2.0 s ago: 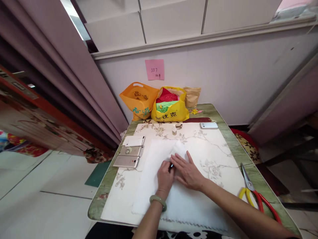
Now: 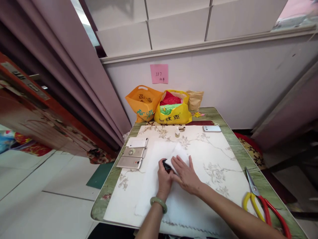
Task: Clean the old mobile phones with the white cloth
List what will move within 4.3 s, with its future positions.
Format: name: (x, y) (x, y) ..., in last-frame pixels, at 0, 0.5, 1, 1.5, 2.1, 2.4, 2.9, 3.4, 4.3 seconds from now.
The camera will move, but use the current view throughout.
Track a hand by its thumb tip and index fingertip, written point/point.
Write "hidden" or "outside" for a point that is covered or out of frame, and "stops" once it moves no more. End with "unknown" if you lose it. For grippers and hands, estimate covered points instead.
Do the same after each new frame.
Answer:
left hand: (174, 168)/(167, 160) (175, 167)/(167, 161) (174, 167)/(167, 161) (175, 167)/(167, 162) (174, 169)/(167, 162) (174, 167)/(167, 162) (163, 160)/(165, 157) (163, 159)/(172, 157) (161, 158)/(172, 154)
right hand: (172, 175)/(170, 160) (175, 169)/(175, 157) (176, 167)/(177, 156) (176, 166)/(176, 155) (170, 174)/(170, 159) (175, 168)/(175, 156) (186, 163)/(182, 157) (177, 179)/(171, 166) (167, 169)/(166, 154)

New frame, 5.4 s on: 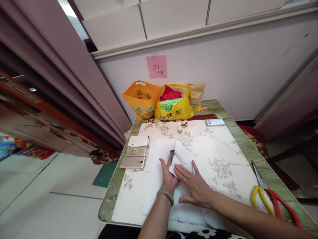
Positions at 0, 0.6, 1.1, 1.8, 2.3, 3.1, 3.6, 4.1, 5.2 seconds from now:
small black and light-blue phone: (172, 157) (171, 156) (173, 160) (175, 166) (176, 169) (174, 171) (175, 174) hidden (177, 172)
white cloth: (179, 183) (180, 183) (181, 189) (182, 185) (185, 185) (183, 180) (183, 183) (181, 189) (183, 187)
right hand: (180, 203)/(174, 171) (176, 193)/(171, 169) (162, 164)/(163, 151) (165, 145)/(168, 136) (164, 152)/(165, 143) (158, 155)/(158, 145) (159, 161)/(160, 148) (161, 174)/(156, 162) (162, 151)/(166, 141)

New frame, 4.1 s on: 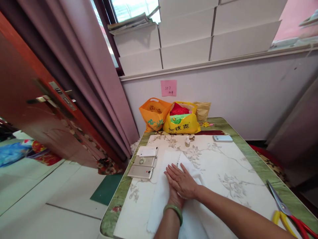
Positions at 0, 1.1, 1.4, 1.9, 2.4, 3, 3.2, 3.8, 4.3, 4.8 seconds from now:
small black and light-blue phone: hidden (185, 183) (186, 189) (184, 186) (183, 182) (184, 178) stops
white cloth: (190, 204) (192, 203) (192, 207) (193, 205) (190, 203) (195, 203) stops
right hand: (170, 182)/(165, 171) (171, 161)/(174, 151) (170, 172)/(171, 160) (168, 178)/(167, 166) (169, 161)/(171, 152) (195, 159)/(194, 152) (196, 181)/(200, 173) (206, 202)/(205, 201) (209, 183)/(209, 179) (189, 170)/(189, 170)

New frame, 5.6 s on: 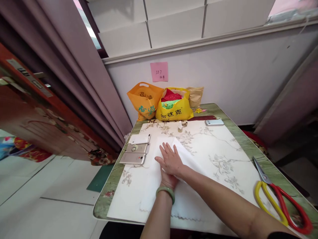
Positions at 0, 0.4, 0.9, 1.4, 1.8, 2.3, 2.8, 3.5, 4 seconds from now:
white cloth: (182, 185) (183, 181) (186, 186) (182, 188) (183, 183) (184, 187) (180, 192) (183, 185) (186, 181)
left hand: (160, 157)/(167, 147) (161, 153)/(175, 147) (162, 154)/(178, 148) (159, 159)/(165, 149) (159, 155)/(173, 147) (160, 155)/(175, 148) (158, 160)/(167, 150) (160, 156)/(173, 150) (160, 152)/(174, 146)
right hand: (156, 158)/(159, 147) (162, 146)/(165, 137) (163, 152)/(166, 140) (159, 165)/(156, 152) (158, 152)/(159, 142) (161, 156)/(161, 144) (161, 170)/(156, 157) (169, 157)/(166, 149) (162, 145)/(164, 136)

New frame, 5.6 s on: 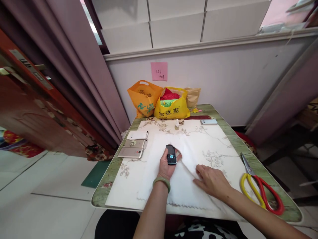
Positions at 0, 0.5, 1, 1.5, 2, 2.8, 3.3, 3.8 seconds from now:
small black and light-blue phone: (171, 155) (171, 154) (171, 155) (173, 158) (174, 161) (172, 155) stops
left hand: (168, 148)/(170, 147) (166, 148)/(171, 145) (161, 148)/(171, 144) (159, 150)/(168, 144) (162, 147)/(175, 144) (169, 149)/(171, 147) stops
right hand: (198, 178)/(200, 175) (191, 158)/(193, 155) (179, 145)/(179, 147) (158, 152)/(159, 143) (164, 140)/(166, 132) (177, 151)/(178, 146) (196, 134)/(195, 136) (181, 146)/(180, 152)

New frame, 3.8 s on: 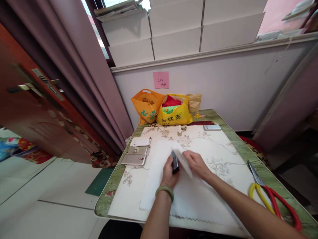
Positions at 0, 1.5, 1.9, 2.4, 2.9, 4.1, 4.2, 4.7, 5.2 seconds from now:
small black and light-blue phone: (175, 163) (182, 165) (197, 160) (195, 155) (195, 154) (178, 153) (176, 148) (189, 155) (174, 146)
white cloth: (185, 184) (183, 181) (189, 174) (189, 168) (185, 164) (187, 173) (185, 173) (190, 175) (186, 174)
left hand: (174, 156)/(176, 156) (180, 158)/(180, 158) (189, 163)/(189, 165) (187, 162)/(186, 160) (194, 148)/(192, 151) (174, 150)/(174, 153) (175, 150)/(174, 152) (192, 153)/(189, 160) (181, 148)/(180, 152)
right hand: (184, 153)/(184, 160) (180, 149)/(184, 156) (191, 144)/(195, 148) (195, 141)/(196, 145) (193, 143)/(191, 147) (186, 148)/(188, 155) (188, 146)/(188, 153) (190, 142)/(189, 149) (184, 148)/(183, 154)

